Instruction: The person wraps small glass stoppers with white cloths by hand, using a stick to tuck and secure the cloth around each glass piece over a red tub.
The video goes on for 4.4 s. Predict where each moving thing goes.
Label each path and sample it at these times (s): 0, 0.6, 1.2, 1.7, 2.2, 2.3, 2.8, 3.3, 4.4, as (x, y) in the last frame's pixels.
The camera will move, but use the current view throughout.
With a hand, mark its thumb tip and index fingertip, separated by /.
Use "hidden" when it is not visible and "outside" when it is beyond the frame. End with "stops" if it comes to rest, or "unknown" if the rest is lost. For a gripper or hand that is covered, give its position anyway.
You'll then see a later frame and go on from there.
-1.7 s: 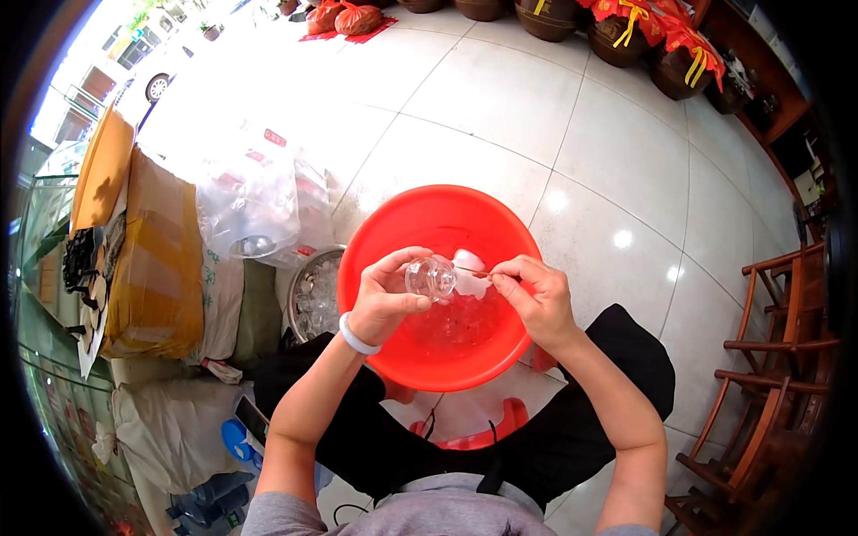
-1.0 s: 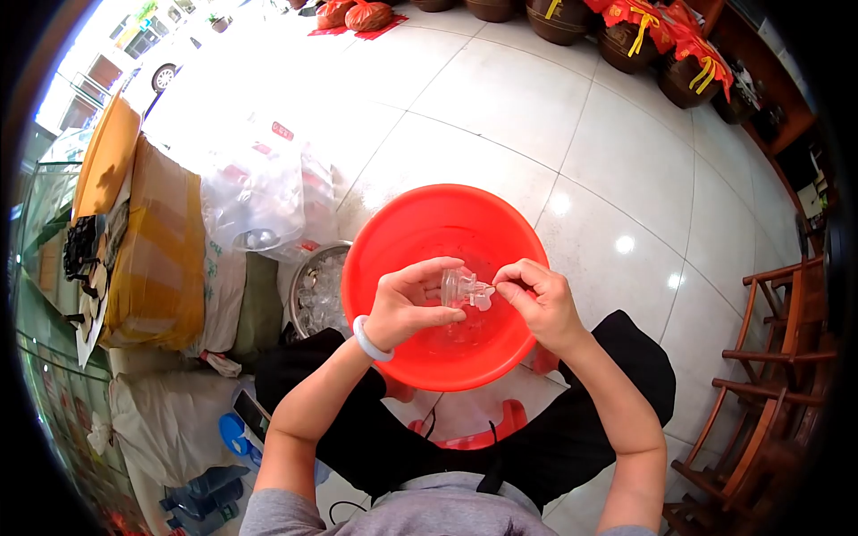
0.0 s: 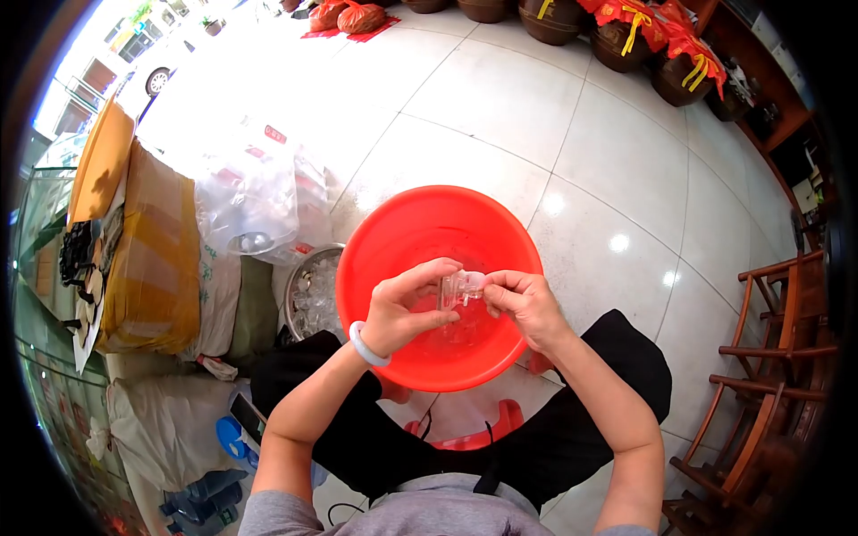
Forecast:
small clear glass piece: (453, 291) (452, 295) (408, 257) (393, 250) (426, 272) (426, 271) (427, 274) (434, 284) (444, 294)
white cloth: (471, 283) (472, 287) (446, 275) (442, 279) (467, 278) (466, 270) (461, 285) (463, 291) (474, 292)
thin wooden stick: (479, 291) (478, 295) (484, 264) (469, 302) (473, 294) (474, 292) (478, 282) (478, 285) hidden
left hand: (455, 317)/(455, 266) (455, 322)/(455, 270) (401, 264)/(411, 237) (380, 250)/(399, 228) (416, 269)/(435, 260) (415, 267)/(434, 258) (421, 272)/(437, 264) (431, 284)/(443, 267) (446, 321)/(453, 271)
right hand: (487, 288)/(480, 290) (490, 296)/(482, 293) (513, 272)/(507, 270) (481, 304)/(475, 305) (482, 289)/(472, 287) (481, 290)/(471, 287) (494, 287)/(483, 283) (499, 289)/(490, 283) (485, 302)/(480, 293)

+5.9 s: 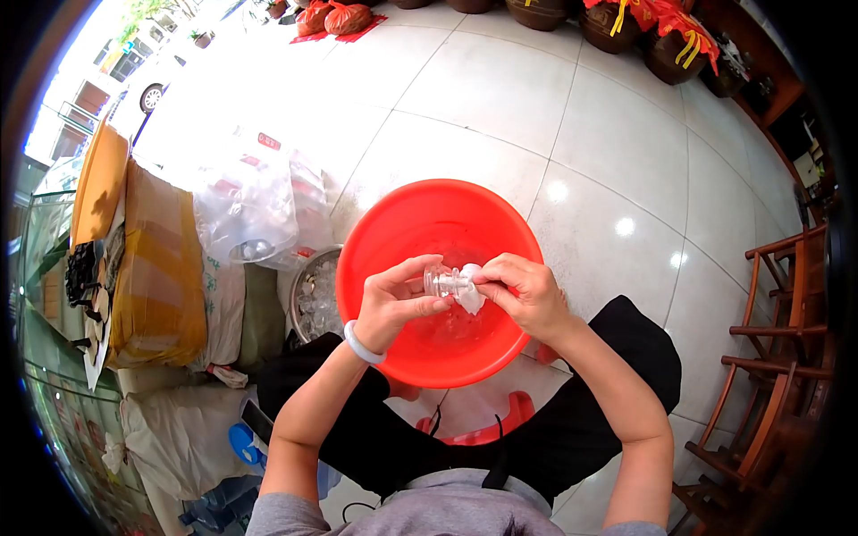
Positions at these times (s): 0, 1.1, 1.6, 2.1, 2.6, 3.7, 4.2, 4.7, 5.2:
small clear glass piece: (440, 283) (438, 287) (447, 291) (448, 292) (455, 296) (441, 290) stops
white cloth: (468, 289) (467, 291) (465, 302) (470, 294) (462, 314) (473, 292) (473, 293) (467, 300) (468, 300)
left hand: (442, 304)/(441, 260) (440, 299)/(442, 270) (449, 315)/(445, 269) (449, 323)/(450, 269) (445, 316)/(450, 281) (446, 319)/(444, 270) stops
right hand: (482, 285)/(479, 280) (482, 292)/(476, 283) (479, 287)/(468, 288) (484, 290)/(475, 289) (479, 289)/(464, 290) (483, 289)/(477, 284) (489, 287)/(480, 281) (484, 285)/(473, 286) (483, 287)/(471, 285)

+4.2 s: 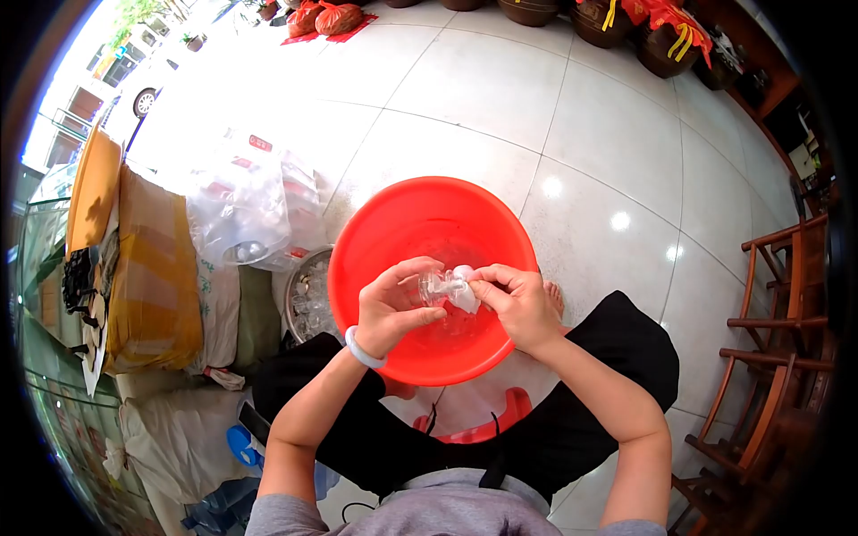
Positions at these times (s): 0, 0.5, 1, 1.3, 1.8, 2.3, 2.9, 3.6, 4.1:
right hand: (479, 284)/(469, 278) (474, 282)/(463, 282) (472, 283)/(460, 281) (463, 281)/(450, 280) (463, 283)/(449, 280) (466, 286)/(453, 284) (474, 274)/(459, 281) (470, 284)/(468, 293) (470, 277)/(457, 282)

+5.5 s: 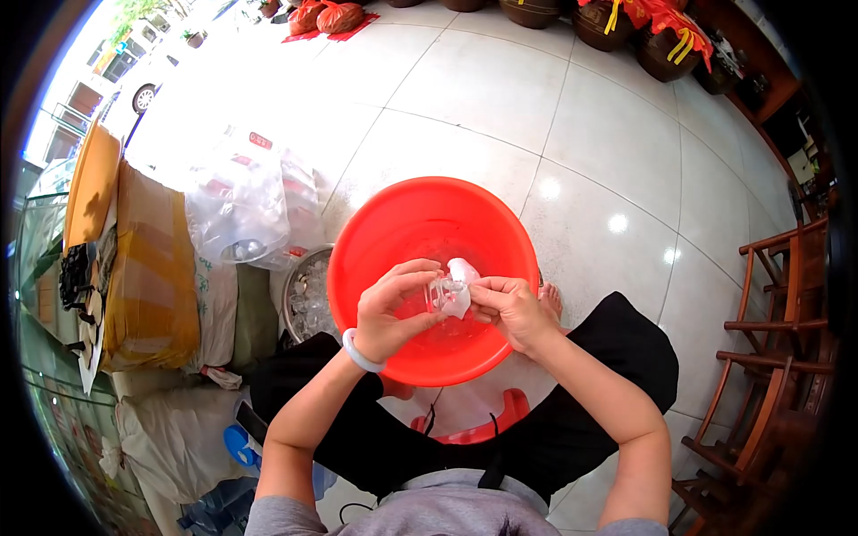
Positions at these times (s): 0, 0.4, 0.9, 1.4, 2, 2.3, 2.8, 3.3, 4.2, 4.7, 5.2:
right hand: (473, 287)/(464, 293) (474, 283)/(464, 284) (471, 286)/(462, 286) (490, 274)/(484, 275) (469, 280)/(456, 280) (469, 282)/(456, 282) (477, 282)/(465, 281) (469, 284)/(455, 284) (468, 276)/(455, 283) (474, 273)/(459, 277) (470, 285)/(460, 291)

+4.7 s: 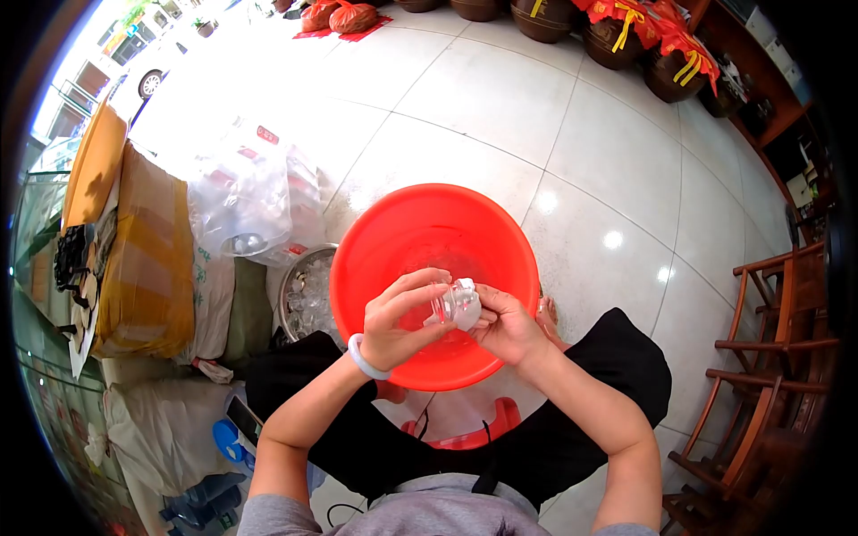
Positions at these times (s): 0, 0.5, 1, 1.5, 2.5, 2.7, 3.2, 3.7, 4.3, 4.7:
small clear glass piece: (449, 306) (440, 304) (442, 298) (439, 291) (451, 300) (448, 298) (454, 296) (458, 301) (449, 299) (451, 295)
white cloth: (465, 306) (466, 300) (468, 308) (463, 302) (475, 313) (476, 308) (479, 311) stops
thin wooden stick: hidden (470, 295) (470, 292) (469, 289) (475, 287) (476, 287) hidden hidden (481, 285) (494, 283)
left hand: (446, 323)/(448, 286) (439, 328)/(439, 280) (447, 323)/(442, 273) (438, 301)/(443, 267) (455, 320)/(458, 279) (451, 317)/(455, 275) (453, 322)/(453, 272) (459, 329)/(463, 281) (450, 327)/(453, 274) (453, 322)/(453, 270)
right hand: (482, 281)/(467, 284) (478, 292)/(468, 297) (483, 281)/(471, 285) (482, 283)/(469, 288) (489, 280)/(476, 281) (489, 280)/(476, 282) (492, 281)/(477, 281) (497, 279)/(482, 281) (494, 274)/(483, 281) (511, 284)/(507, 285)

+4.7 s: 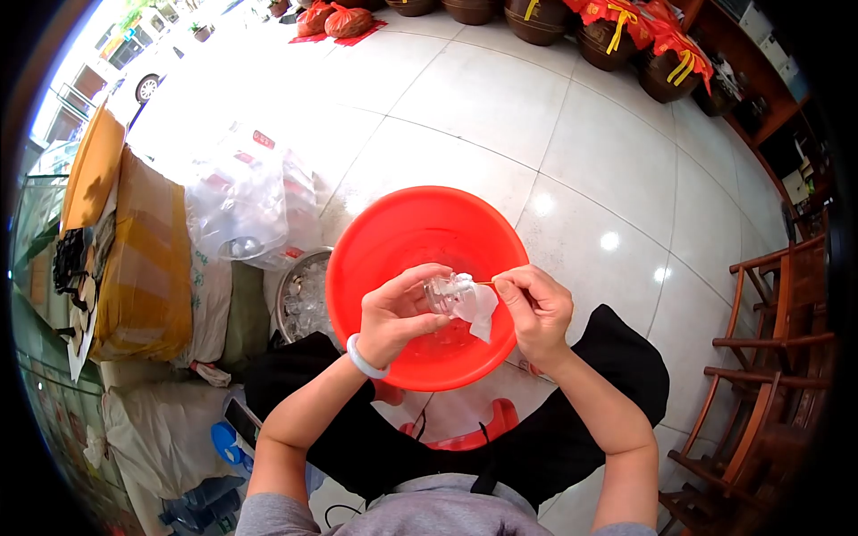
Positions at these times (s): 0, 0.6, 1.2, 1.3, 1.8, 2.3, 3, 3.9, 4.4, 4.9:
white cloth: (476, 304) (465, 311) (471, 319) (470, 319) (469, 325) (469, 315) (466, 325) (466, 327) (470, 319) (466, 340)
thin wooden stick: (485, 281) hidden hidden hidden hidden hidden hidden hidden hidden (469, 313)
left hand: (446, 321)/(445, 269) (448, 331)/(448, 277) (437, 317)/(442, 271) (434, 315)/(438, 267) (443, 325)/(445, 271) (434, 320)/(445, 278) (437, 317)/(442, 272) (441, 324)/(447, 278) (431, 327)/(447, 282) (429, 322)/(443, 280)
right hand: (502, 282)/(499, 283) (489, 282)/(476, 286) (479, 300)/(472, 296) (484, 298)/(478, 296) (481, 303)/(467, 302) (477, 320)/(474, 318) (474, 309)/(460, 306) (479, 313)/(471, 306) (479, 323)/(473, 314) (476, 324)/(466, 318)

